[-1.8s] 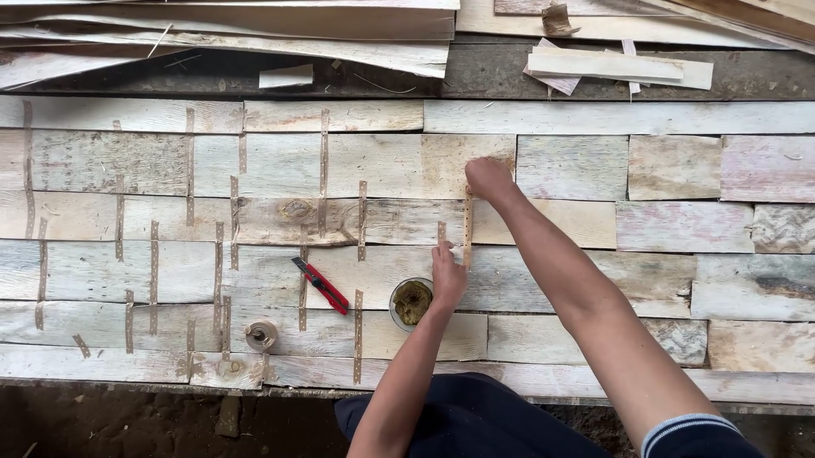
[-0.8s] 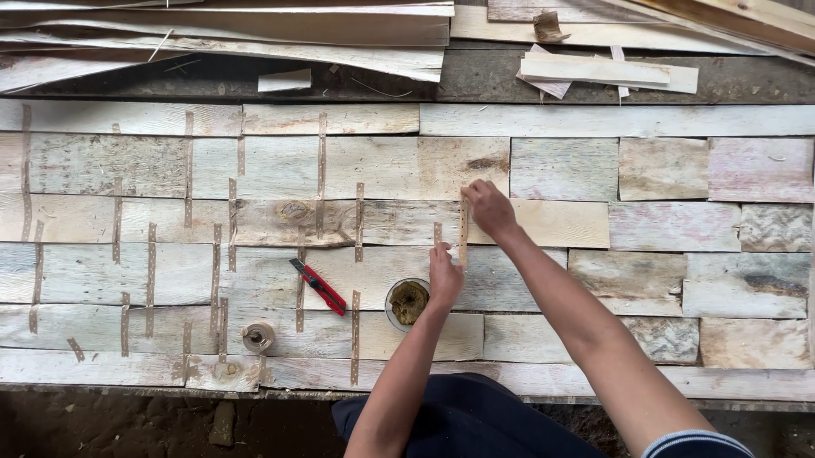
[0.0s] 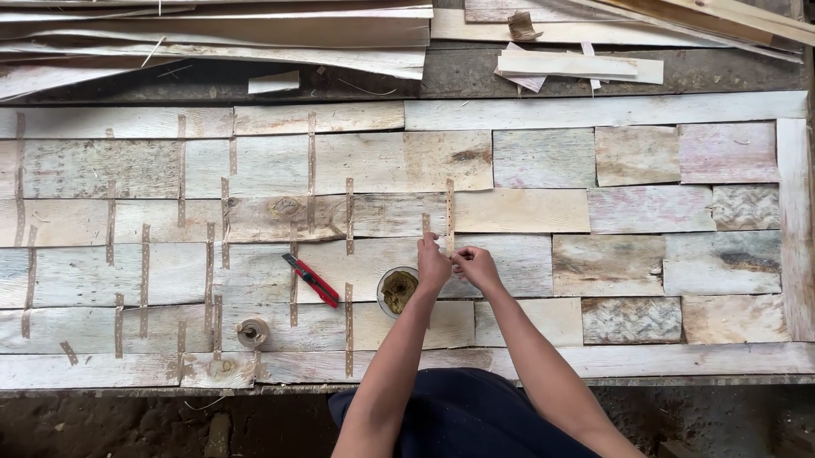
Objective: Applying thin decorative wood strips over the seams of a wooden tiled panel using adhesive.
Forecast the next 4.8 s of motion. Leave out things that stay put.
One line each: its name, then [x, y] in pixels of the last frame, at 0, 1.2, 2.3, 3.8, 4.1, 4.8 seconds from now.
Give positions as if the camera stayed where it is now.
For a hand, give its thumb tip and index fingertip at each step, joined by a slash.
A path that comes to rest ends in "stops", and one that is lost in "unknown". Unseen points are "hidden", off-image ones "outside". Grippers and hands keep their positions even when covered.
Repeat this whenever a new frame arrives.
left hand: [445, 259]/[437, 239] [431, 215]/[448, 195] [427, 226]/[446, 211] [435, 245]/[447, 233] [440, 249]/[450, 236] [441, 257]/[449, 242]
right hand: [452, 256]/[452, 256] [452, 256]/[449, 257] [450, 256]/[449, 256] [453, 260]/[452, 258] [457, 261]/[452, 260] [468, 260]/[463, 257]

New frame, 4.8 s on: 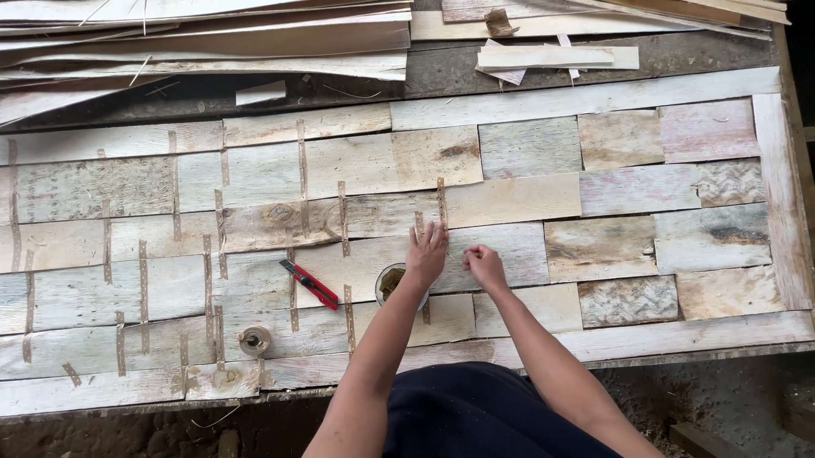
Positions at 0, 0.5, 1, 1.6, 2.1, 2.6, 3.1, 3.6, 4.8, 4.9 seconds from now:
right hand: [466, 254]/[461, 252] [443, 210]/[433, 187] [442, 205]/[437, 184] [447, 201]/[437, 184] [443, 213]/[437, 182] [445, 222]/[438, 188] [443, 205]/[439, 188] [442, 198]/[440, 188] [457, 199]/[438, 184] [460, 203]/[439, 182]

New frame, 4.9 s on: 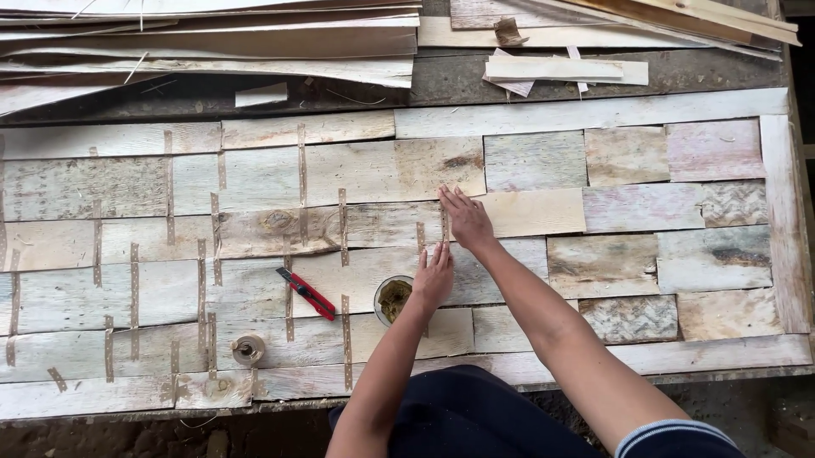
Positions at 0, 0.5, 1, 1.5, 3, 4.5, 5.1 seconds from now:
roll of brown tape: [248, 349] [248, 349] [248, 349] [248, 349] [248, 349] [269, 338] [310, 337]
left hand: [445, 275]/[452, 255] [447, 280]/[452, 260] [444, 333]/[444, 323] [395, 363]/[393, 366] [367, 372]/[375, 381] [284, 353]/[268, 322] [324, 352]/[301, 305]
right hand: [459, 216]/[438, 193] [465, 233]/[444, 209] [444, 268]/[448, 266] [450, 285]/[438, 266] [418, 305]/[419, 297] [390, 296]/[392, 304] [306, 363]/[312, 318]

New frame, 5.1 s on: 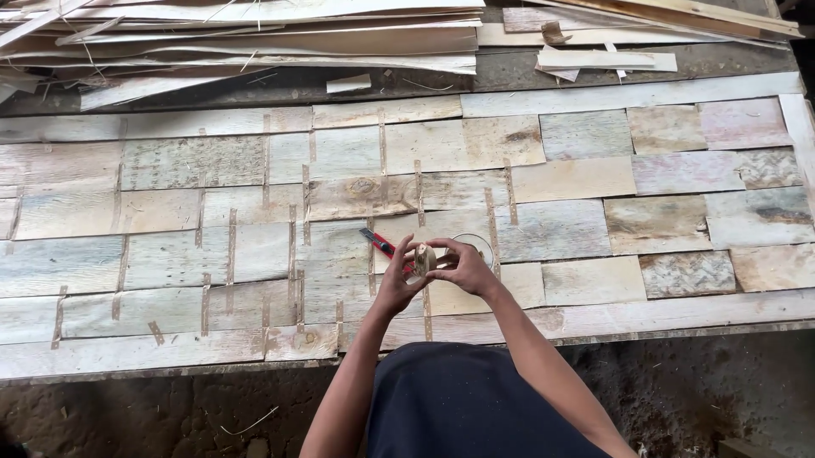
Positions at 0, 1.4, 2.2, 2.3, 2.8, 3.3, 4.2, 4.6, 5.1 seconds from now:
left hand: [433, 277]/[412, 234] [414, 261]/[407, 235] [416, 260]/[411, 243] [421, 262]/[415, 251] [426, 277]/[417, 263] stops
right hand: [425, 277]/[426, 242] [427, 262]/[428, 242] [429, 255]/[433, 246] [425, 258]/[429, 245] [427, 264]/[431, 246] [421, 268]/[426, 245] [425, 272]/[424, 251] [427, 268]/[427, 250] [432, 269]/[435, 254]

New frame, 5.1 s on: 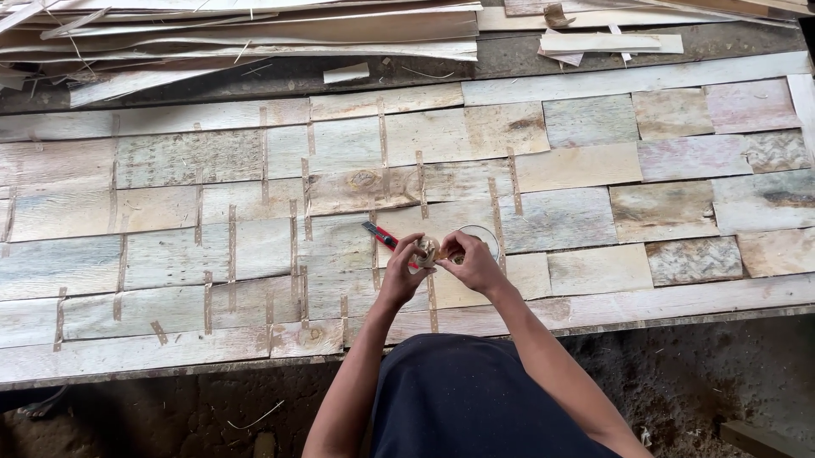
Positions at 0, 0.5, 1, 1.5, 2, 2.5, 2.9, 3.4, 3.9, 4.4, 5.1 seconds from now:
roll of brown tape: [424, 252] [422, 259] [425, 260] [426, 266] [423, 266] [420, 264] [408, 274] stops
short brown tape strip: hidden hidden hidden hidden hidden [450, 251] [467, 247] [445, 248] [462, 248] [473, 255] [472, 251]
left hand: [436, 270]/[423, 257] [436, 265]/[428, 247] [438, 265]/[435, 247] [438, 268]/[438, 260] [436, 268]/[436, 262] [418, 255]/[433, 260] [419, 281]/[410, 262] [450, 248]/[441, 234] [455, 244]/[452, 229] [469, 265]/[476, 245] [473, 286]/[472, 239]
right hand: [439, 263]/[441, 248] [438, 261]/[438, 248] [438, 265]/[441, 251] [439, 271]/[437, 255] [438, 271]/[438, 259] [447, 251]/[463, 245] [471, 249]/[477, 239] [453, 252]/[461, 240] [470, 255]/[471, 251] [477, 256]/[481, 251] [478, 252]/[474, 255]

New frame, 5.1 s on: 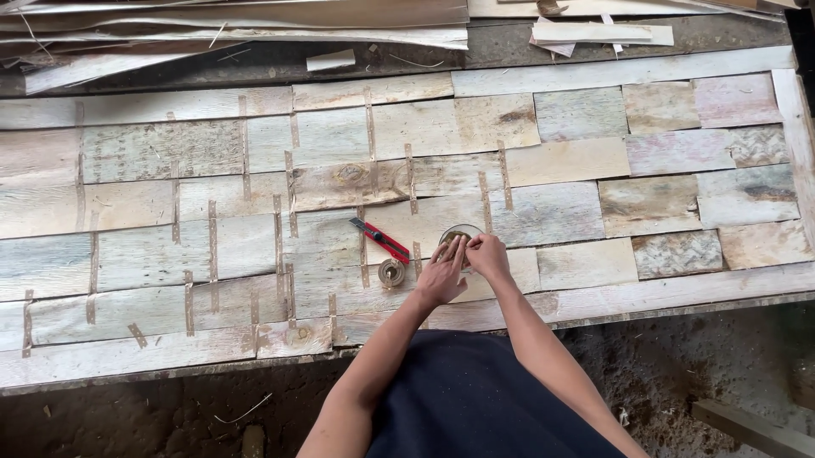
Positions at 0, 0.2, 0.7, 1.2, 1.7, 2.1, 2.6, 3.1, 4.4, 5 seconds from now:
short brown tape strip: [463, 248] [464, 250] [465, 245] [464, 246] [464, 247] [464, 245] [464, 247] [471, 250] [497, 117] [470, 85]
left hand: [465, 284]/[463, 237] [464, 284]/[461, 239] [468, 283]/[460, 235] [463, 279]/[459, 232] [461, 283]/[460, 235] [462, 283]/[461, 236] [459, 278]/[460, 235] [457, 273]/[461, 240] [434, 136]/[433, 112] [437, 121]/[441, 88]
right hand: [469, 249]/[465, 252] [472, 253]/[467, 257] [466, 251]/[468, 254] [465, 253]/[466, 254] [466, 253]/[469, 262] [466, 251]/[467, 257] [469, 254]/[466, 258] [477, 254]/[478, 254] [491, 111]/[489, 117] [469, 79]/[468, 85]

